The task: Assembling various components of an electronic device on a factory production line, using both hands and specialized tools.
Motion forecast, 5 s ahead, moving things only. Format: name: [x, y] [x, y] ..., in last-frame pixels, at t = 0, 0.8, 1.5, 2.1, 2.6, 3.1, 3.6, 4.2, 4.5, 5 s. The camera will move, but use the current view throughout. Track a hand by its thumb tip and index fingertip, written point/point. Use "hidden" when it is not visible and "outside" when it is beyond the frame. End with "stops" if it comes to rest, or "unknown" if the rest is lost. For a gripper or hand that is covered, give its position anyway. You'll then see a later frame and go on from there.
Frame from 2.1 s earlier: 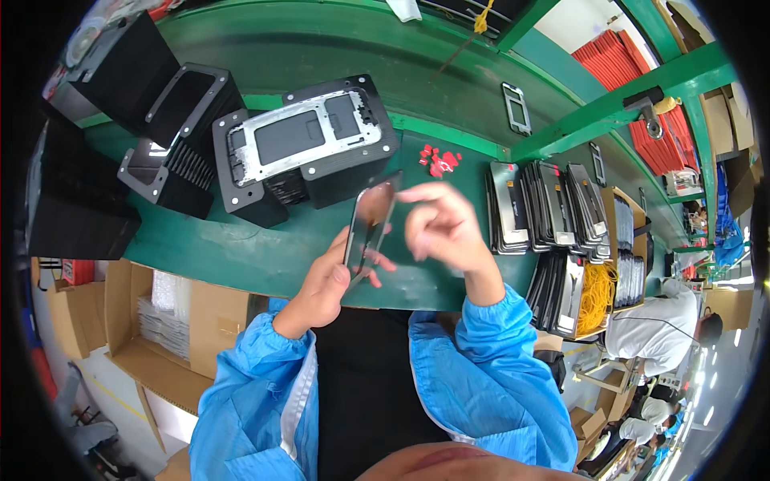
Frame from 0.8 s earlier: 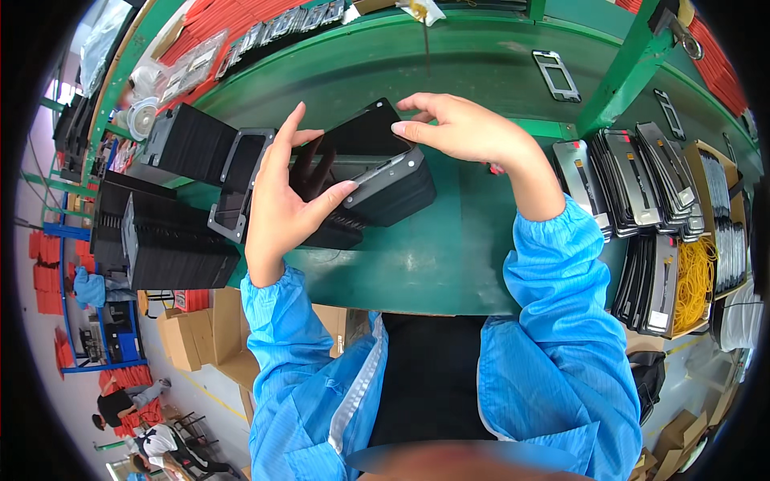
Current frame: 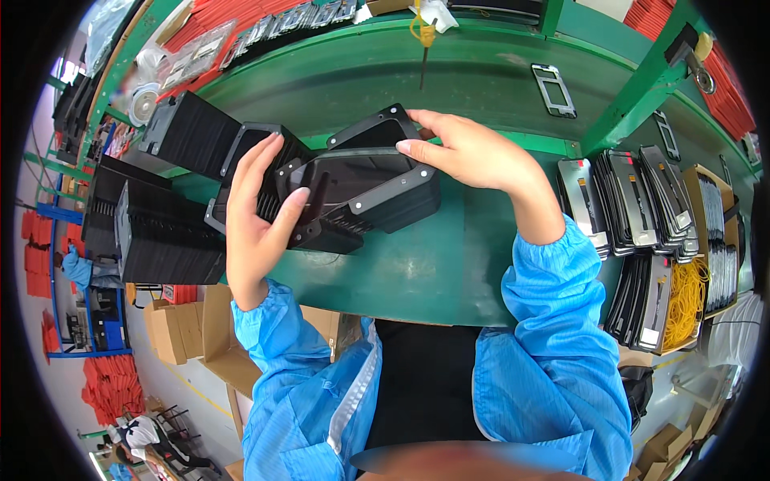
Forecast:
black phone screen panel: [355, 172] [349, 179] [244, 173] [235, 173] stops
black fixture tray: [357, 177] [357, 177] [231, 185] [245, 176] stops
silver phone mid-frame: [553, 90] [553, 90] [553, 90] [521, 79] [480, 94] [455, 79] [331, 179] [325, 188] [379, 176] [379, 176]
thin pick tool on yellow cord: [423, 66] [343, 245] [457, 155] [485, 52] stops
left hand: [306, 196]/[278, 134] [321, 232]/[313, 183] [263, 222]/[227, 186] [240, 216]/[198, 202] [242, 218]/[198, 205] [245, 217]/[198, 205] [253, 216]/[201, 201] [252, 215]/[197, 213] [294, 268]/[287, 268] [471, 307]/[468, 251]
right hand: [399, 148]/[405, 108] [342, 284]/[361, 269] [414, 160]/[431, 178] [503, 84]/[515, 78] [486, 85]/[494, 79] [482, 86]/[491, 87] [368, 171]/[385, 168] [384, 163]/[407, 161] [528, 188]/[536, 177] [516, 269]/[515, 240]

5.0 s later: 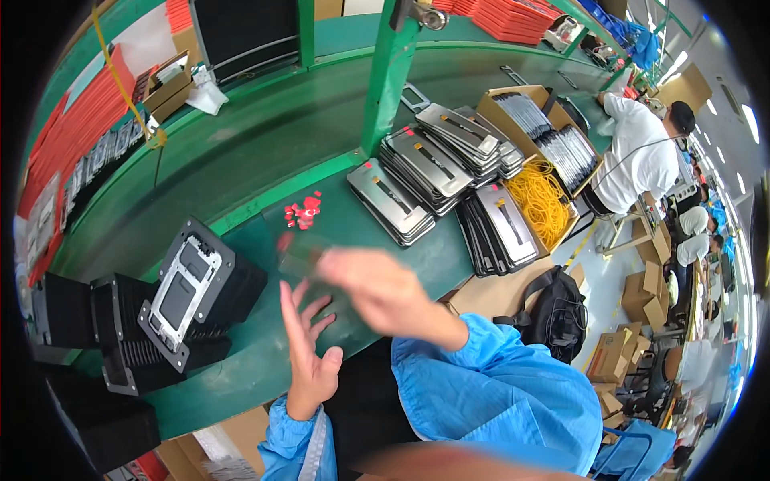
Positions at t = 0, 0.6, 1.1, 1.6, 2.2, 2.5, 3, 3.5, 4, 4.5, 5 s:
black phone screen panel: [307, 259] [310, 345] [263, 335] [175, 324] [152, 301] [176, 273] [182, 282] [184, 285] [187, 289] stops
thin pick tool on yellow cord: [158, 166] [158, 166] [158, 166] [158, 166] [158, 166] [158, 166] [158, 166] [158, 166] [158, 166] [158, 166] [215, 300]
left hand: [337, 340]/[305, 298] [341, 350]/[295, 315] [276, 364]/[264, 312] [166, 395]/[197, 299] [171, 338]/[125, 297] [192, 307]/[146, 261] [199, 310]/[143, 259] [199, 315]/[145, 268] [174, 341]/[145, 309] [164, 344]/[148, 308] [169, 349]/[167, 319]
right hand: [349, 288]/[326, 269] [310, 333]/[305, 330] [302, 227]/[301, 220] [250, 354]/[206, 356] [204, 225]/[200, 223] [199, 218]/[200, 206] [211, 246]/[206, 219] [212, 251]/[207, 227] [213, 250]/[206, 231] [218, 212]/[214, 187] [199, 297]/[214, 304]

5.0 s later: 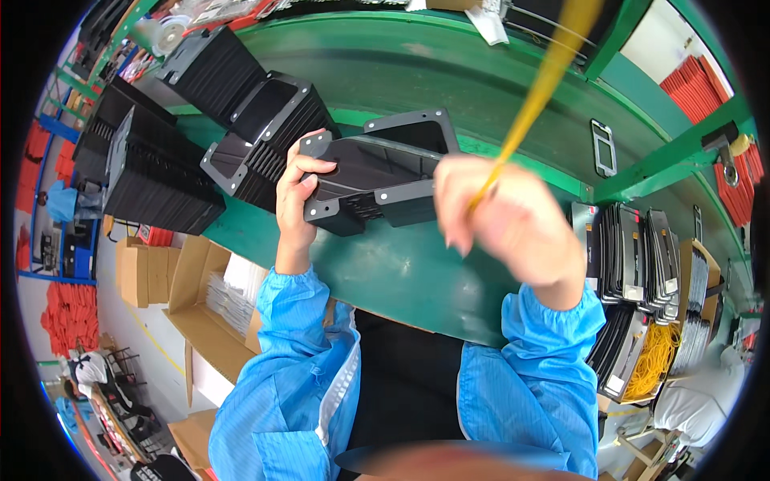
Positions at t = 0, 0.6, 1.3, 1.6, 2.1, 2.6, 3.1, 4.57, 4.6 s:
black phone screen panel: [379, 162] [379, 162] [260, 125] [249, 123] stops
black fixture tray: [383, 167] [383, 167] [264, 129] [260, 128] [252, 127] stops
silver phone mid-frame: [603, 148] [603, 148] [603, 148] [603, 148] [603, 148] [584, 134] [501, 122] [377, 162] [376, 162]
thin pick tool on yellow cord: [463, 216] [367, 231] [473, 172] [541, 134] [553, 110] stops
left hand: [309, 186]/[331, 162] [346, 223]/[334, 161] [254, 181]/[226, 147] [247, 172]/[218, 144] [240, 170]/[204, 144] [234, 169]/[185, 156] [234, 172]/[187, 156] [255, 167]/[196, 152] [255, 167]/[196, 152]
right hand: [467, 205]/[453, 217] [353, 261]/[373, 255] [451, 179]/[477, 192] [517, 128]/[520, 139] [602, 94]/[576, 80] [551, 121]/[564, 113] [521, 121]/[527, 116] [398, 166]/[402, 156] [398, 166]/[402, 155]

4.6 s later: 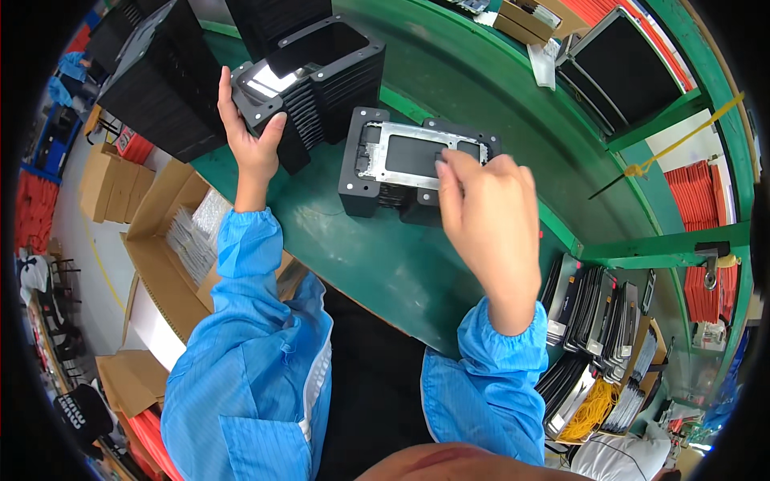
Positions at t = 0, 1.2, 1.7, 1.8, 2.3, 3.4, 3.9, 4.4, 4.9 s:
black phone screen panel: hidden [560, 305] [473, 322] [469, 329] [435, 327] [408, 163] [448, 142] [431, 151] [426, 153]
silver phone mid-frame: [421, 156] [439, 163] [439, 163] [439, 163] [439, 163] [439, 163] [439, 163] hidden hidden
left hand: [286, 112]/[225, 71] [351, 250]/[334, 259] [445, 373]/[486, 324] [441, 365]/[482, 328] [417, 348]/[449, 330] [362, 219]/[391, 116] [433, 169]/[452, 101] [417, 184]/[444, 108] [411, 182]/[437, 111]
right hand: [448, 171]/[452, 161] [547, 313]/[561, 297] [471, 366]/[487, 326] [485, 355]/[499, 321] [474, 345]/[474, 342] [497, 219]/[476, 185] [513, 153]/[508, 164] [477, 167]/[486, 180] [474, 168]/[485, 179]

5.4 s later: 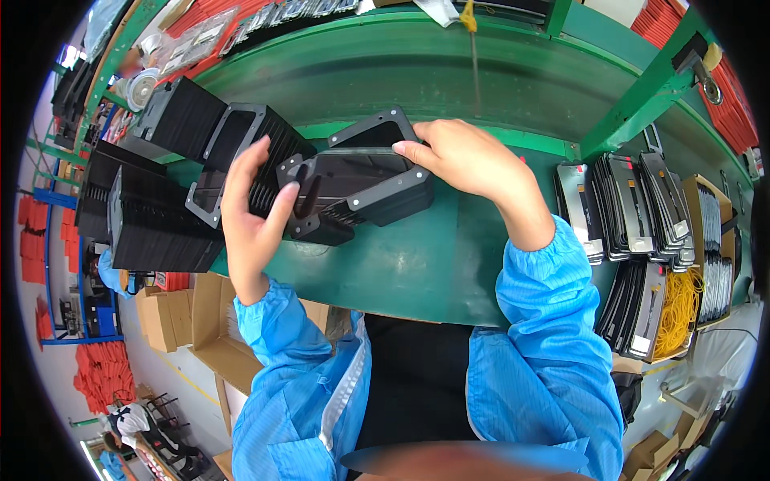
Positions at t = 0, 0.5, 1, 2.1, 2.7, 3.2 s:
black phone screen panel: [355, 166] [353, 169] [356, 166] [355, 164] [279, 153] [226, 157]
black fixture tray: [357, 172] [357, 172] [357, 172] [350, 171] [272, 163] [226, 162]
thin pick tool on yellow cord: [475, 70] [475, 70] [475, 70] [371, 225] [476, 176] [487, 135]
left hand: [298, 191]/[270, 142] [311, 213]/[305, 165] [299, 204]/[297, 157] [333, 228]/[310, 159] [294, 210]/[244, 166] [233, 202]/[196, 177]
right hand: [396, 146]/[429, 154] [397, 161]/[395, 115] [419, 151]/[406, 113] [336, 259]/[365, 249] [412, 178]/[451, 198] [435, 160]/[481, 174]

